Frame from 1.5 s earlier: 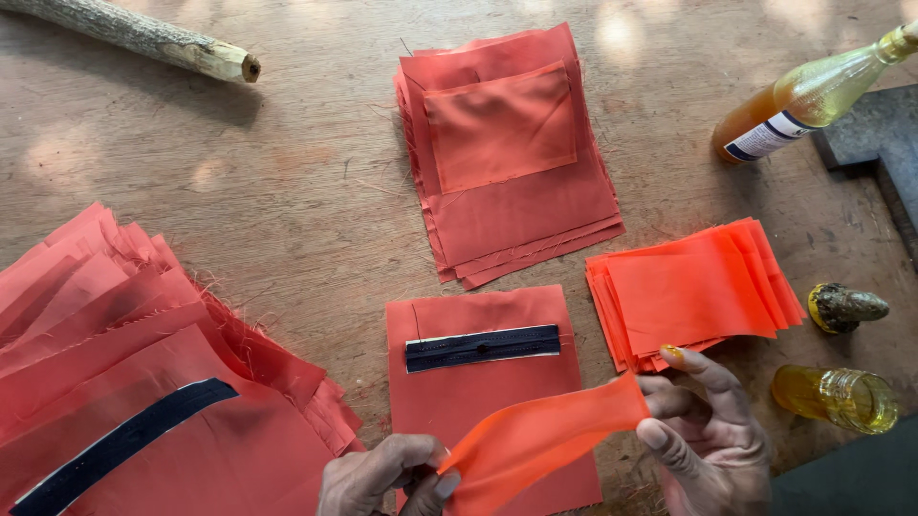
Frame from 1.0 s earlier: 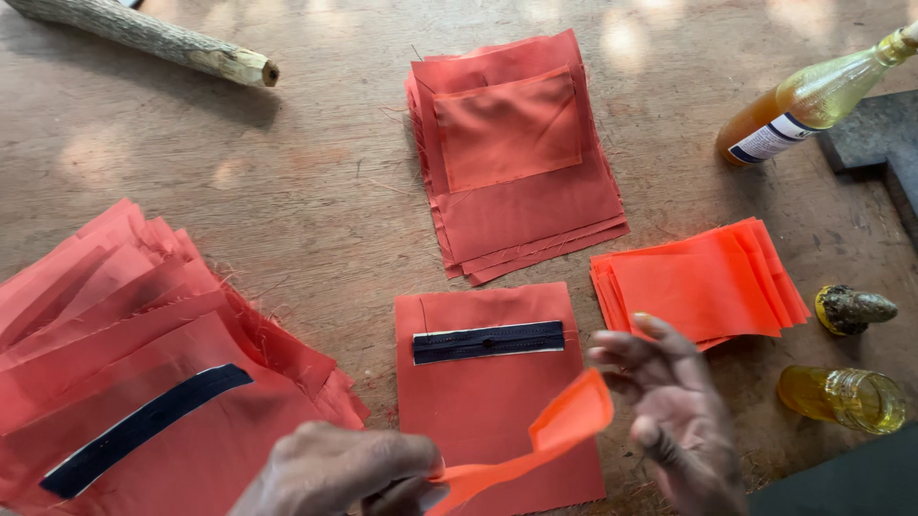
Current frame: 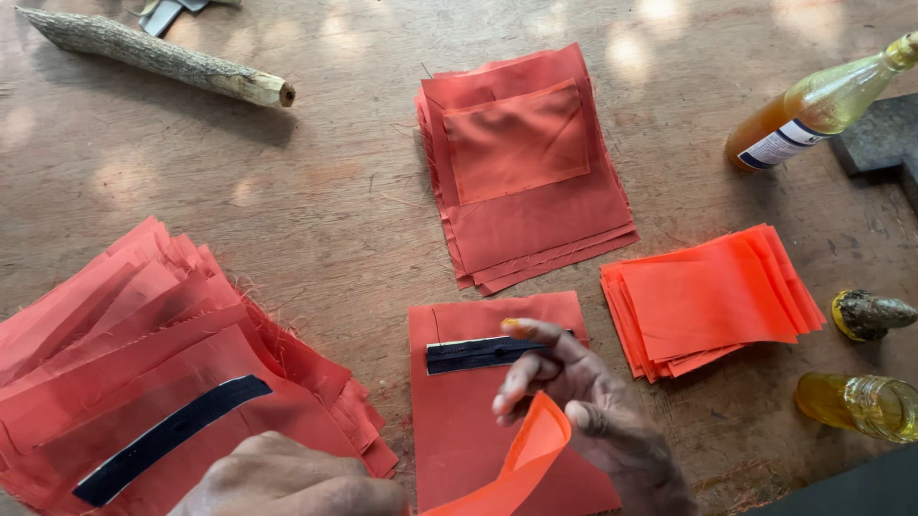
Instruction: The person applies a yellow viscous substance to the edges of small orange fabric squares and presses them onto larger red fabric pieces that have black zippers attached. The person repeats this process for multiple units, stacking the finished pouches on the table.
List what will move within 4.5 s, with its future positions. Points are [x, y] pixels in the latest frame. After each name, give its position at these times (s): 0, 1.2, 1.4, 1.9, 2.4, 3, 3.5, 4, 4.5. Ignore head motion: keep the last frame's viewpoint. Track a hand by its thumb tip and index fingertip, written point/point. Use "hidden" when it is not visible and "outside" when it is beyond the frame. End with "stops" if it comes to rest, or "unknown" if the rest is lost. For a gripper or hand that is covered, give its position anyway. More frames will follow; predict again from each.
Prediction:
small orange fabric square: [516, 476] [597, 511] [566, 476] [503, 403] [506, 386] [505, 378] [506, 371] stops
left hand: outside/[383, 498] outside/[398, 510] outside/[437, 509] [440, 388]/[424, 382] [442, 379]/[428, 374] [440, 365]/[430, 365] [444, 364]/[429, 363] [445, 364]/[429, 370] [442, 360]/[430, 362]
right hand: [577, 409]/[512, 331] [645, 491]/[635, 402] [693, 499]/[701, 436] [580, 364]/[608, 312] [575, 346]/[599, 286] [571, 338]/[596, 276] [574, 328]/[594, 267] stops

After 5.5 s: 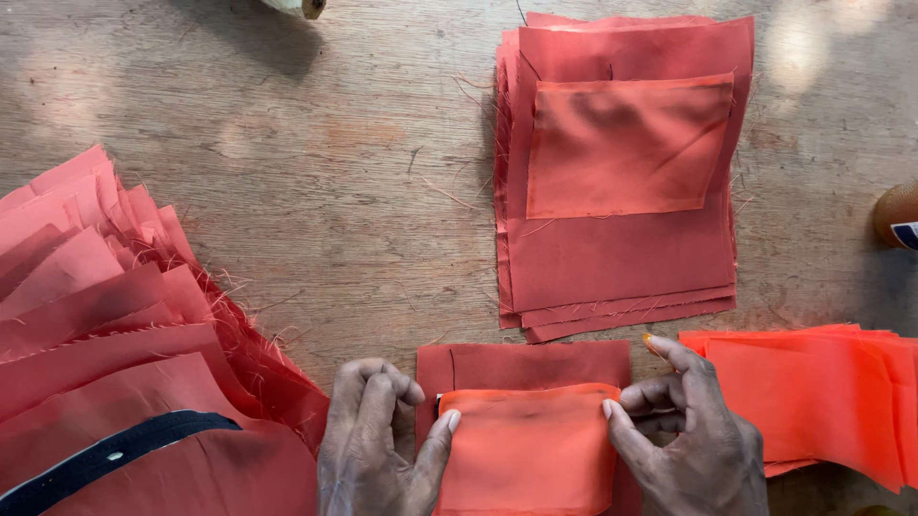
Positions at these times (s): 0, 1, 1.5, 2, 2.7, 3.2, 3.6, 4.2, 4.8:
small orange fabric square: [526, 451] [526, 454] [530, 465] [524, 468] [546, 457] [550, 463] [554, 468] [538, 469] [525, 515]
left hand: [447, 416]/[419, 396] [450, 420]/[449, 397] [491, 416]/[445, 434] [486, 399]/[437, 384] [555, 488]/[540, 404] [546, 484]/[545, 412] [552, 494]/[548, 419] outside/[591, 455] [477, 488]/[482, 420]
right hand: [609, 405]/[656, 337] [615, 408]/[640, 349] [578, 407]/[625, 349] [564, 401]/[625, 337] [672, 356]/[696, 319] [787, 501]/[732, 425] outside outside outside/[573, 485]

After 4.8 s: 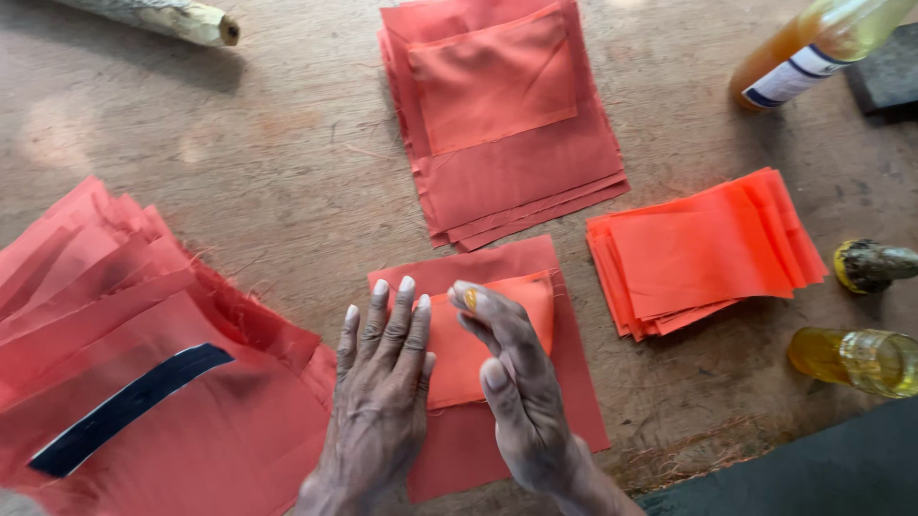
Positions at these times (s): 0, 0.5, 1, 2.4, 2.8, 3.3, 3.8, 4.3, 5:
small orange fabric square: [462, 347] [459, 343] [472, 342] [493, 337] [468, 346] [464, 349] [475, 349] [492, 362] [497, 342]
left hand: [433, 355]/[422, 295] [451, 384]/[426, 313] [447, 381]/[429, 315] [426, 376]/[422, 314] [445, 383]/[422, 317] [444, 386]/[420, 318] [448, 389]/[418, 318] [526, 342]/[491, 246] [565, 351]/[540, 259]
right hand: [493, 363]/[480, 298] [472, 355]/[468, 296] [667, 421]/[626, 369] [418, 370]/[416, 295] [520, 313]/[521, 250] [530, 301]/[500, 243] [645, 259]/[626, 215] [587, 355]/[598, 313] [610, 359]/[610, 316]

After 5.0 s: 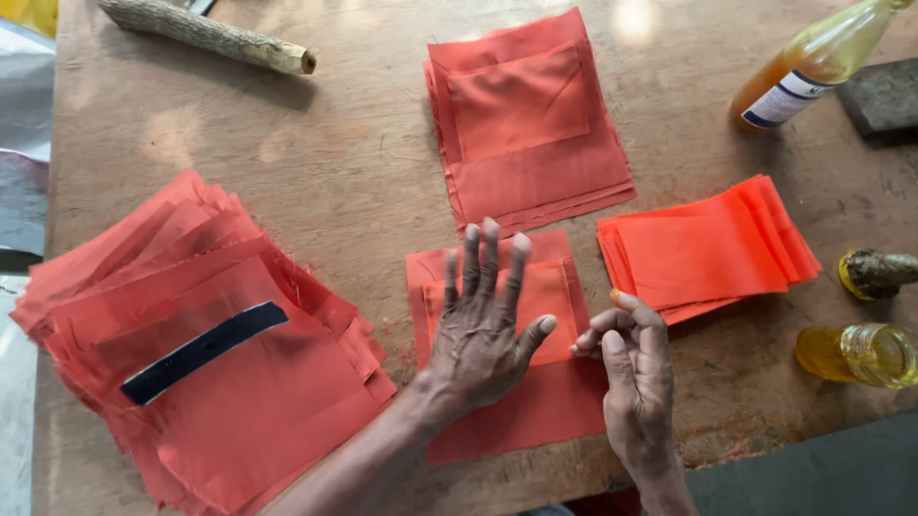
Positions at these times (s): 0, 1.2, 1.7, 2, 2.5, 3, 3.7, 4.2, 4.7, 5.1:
left hand: [566, 316]/[544, 231] [636, 293]/[622, 213] [671, 279]/[672, 197] [667, 251]/[662, 164] [628, 201]/[619, 125] [554, 197]/[531, 112] [496, 212]/[482, 137] [525, 325]/[519, 247] [579, 203]/[572, 129] [573, 201]/[563, 132]
right hand: [611, 335]/[612, 298] [637, 397]/[648, 366] [623, 393]/[645, 357] [608, 396]/[635, 360] [604, 382]/[628, 349] [599, 376]/[622, 338] [607, 375]/[628, 342] [605, 376]/[625, 339] [607, 381]/[624, 347] [601, 392]/[615, 355]

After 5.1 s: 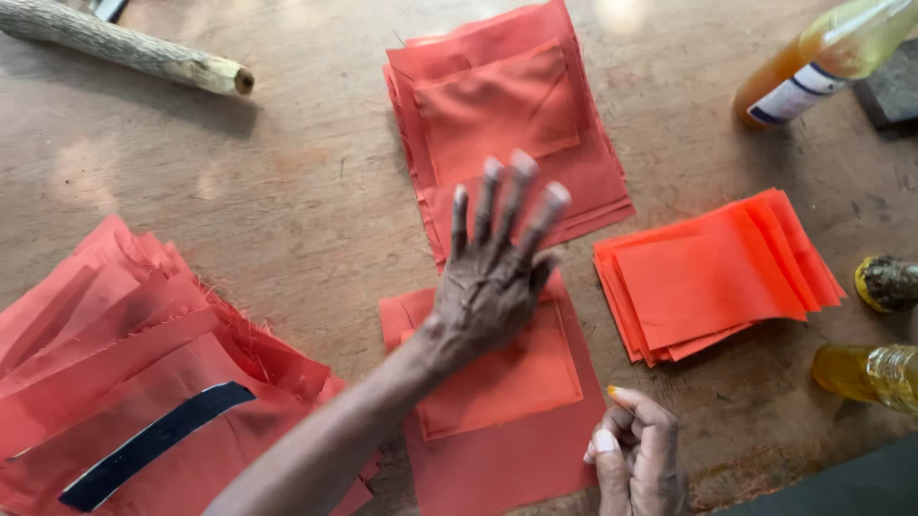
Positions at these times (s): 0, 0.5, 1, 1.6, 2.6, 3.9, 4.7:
small orange fabric square: [499, 376] [499, 376] [499, 376] [499, 376] [502, 388] [519, 364] [506, 110]
red fabric panel with black zipper: [502, 440] [502, 440] [502, 440] [502, 440] [510, 433] [533, 408] [555, 178]
left hand: [568, 233]/[553, 156] [534, 220]/[525, 150] [473, 233]/[461, 182] [648, 292]/[646, 207] [480, 314]/[476, 303] [437, 320]/[442, 294] [546, 154]/[530, 81]
right hand: [607, 433]/[619, 391] [605, 433]/[611, 395] [605, 433]/[610, 394] [647, 452]/[664, 413] [544, 353]/[630, 244] [593, 298]/[610, 231] [563, 34]/outside

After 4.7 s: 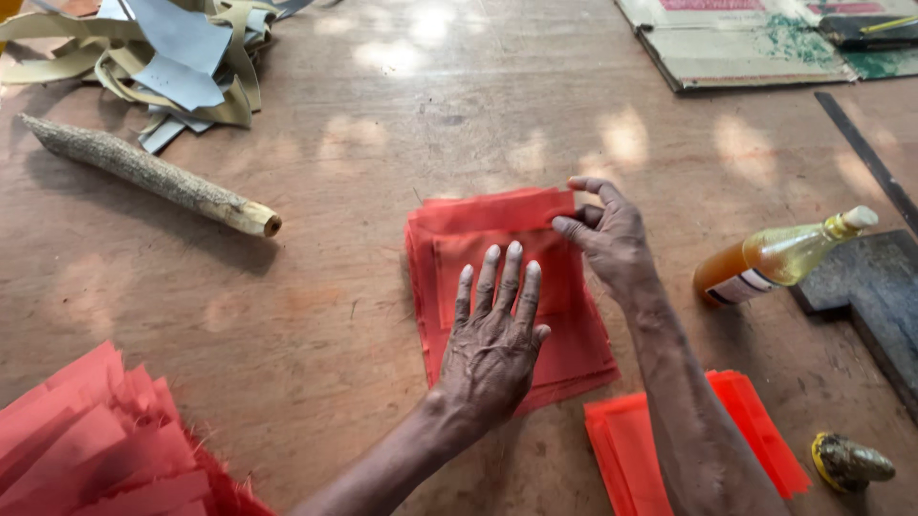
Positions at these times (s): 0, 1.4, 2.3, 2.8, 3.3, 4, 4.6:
red fabric panel with black zipper: [545, 337] [512, 337] stops
small orange fabric square: [643, 451] [701, 459] outside outside outside outside outside
left hand: [543, 326]/[533, 264] outside/[682, 504] outside outside outside outside outside
right hand: [555, 220]/[567, 179] outside outside outside outside outside outside

